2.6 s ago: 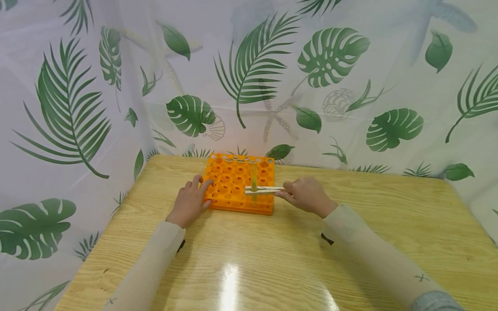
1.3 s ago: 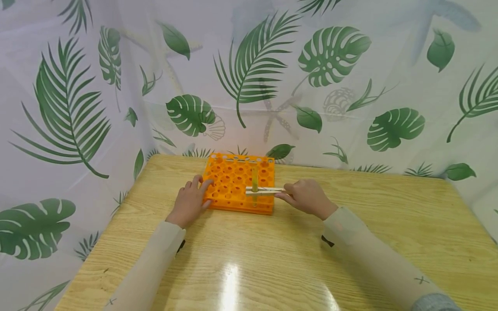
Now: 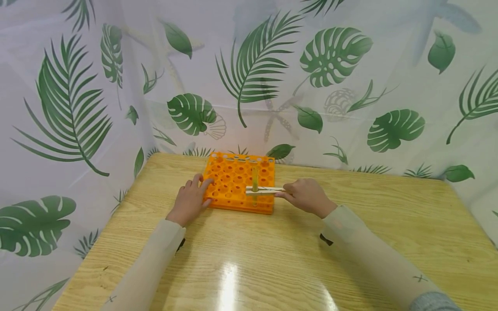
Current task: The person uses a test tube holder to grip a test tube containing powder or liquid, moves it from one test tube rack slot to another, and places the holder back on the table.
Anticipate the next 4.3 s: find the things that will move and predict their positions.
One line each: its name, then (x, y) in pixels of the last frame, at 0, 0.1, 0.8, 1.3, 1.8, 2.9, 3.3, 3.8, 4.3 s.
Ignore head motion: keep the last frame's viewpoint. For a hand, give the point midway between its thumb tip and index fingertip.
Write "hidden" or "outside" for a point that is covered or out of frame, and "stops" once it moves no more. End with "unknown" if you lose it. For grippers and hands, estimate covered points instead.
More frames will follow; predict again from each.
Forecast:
wooden test tube holder: (268, 190) (268, 190) (268, 191) (269, 190) (269, 188) (269, 182) (269, 180) (269, 178) (268, 175)
right hand: (290, 193) (290, 193) (290, 194) (290, 193) (290, 192) (291, 186) (291, 184) stops

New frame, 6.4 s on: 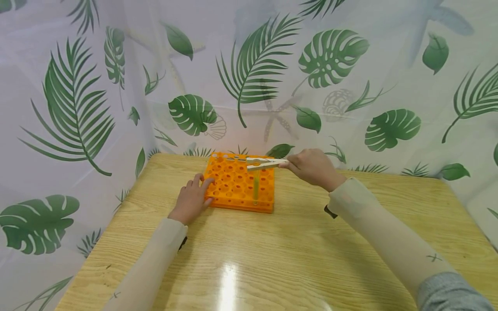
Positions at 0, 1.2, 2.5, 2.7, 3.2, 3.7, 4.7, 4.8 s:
wooden test tube holder: (268, 162) (269, 161) (275, 157) (278, 158) (286, 159) (294, 162) (303, 164) (305, 164)
right hand: (294, 168) (293, 168) (301, 165) (303, 166) (310, 168) (317, 171) (322, 170) (323, 170)

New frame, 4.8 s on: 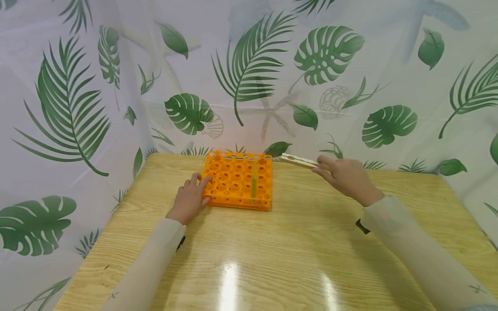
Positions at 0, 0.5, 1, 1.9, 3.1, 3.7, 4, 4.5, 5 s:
wooden test tube holder: (302, 162) (316, 165) (328, 169) (355, 181) (366, 202) (366, 205) stops
right hand: (320, 168) (329, 170) (341, 173) (364, 187) (375, 205) (373, 209) (374, 211) (374, 216) (375, 217)

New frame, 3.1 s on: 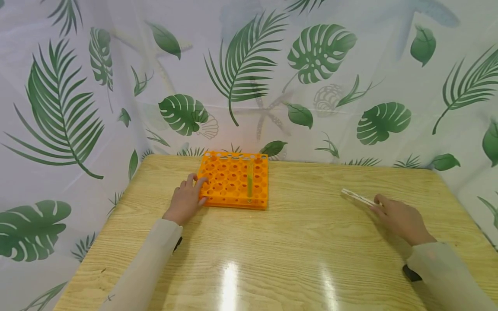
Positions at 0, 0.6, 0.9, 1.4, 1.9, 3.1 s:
right hand: (370, 202) (369, 206) (369, 208) (369, 213) (370, 213) (367, 205)

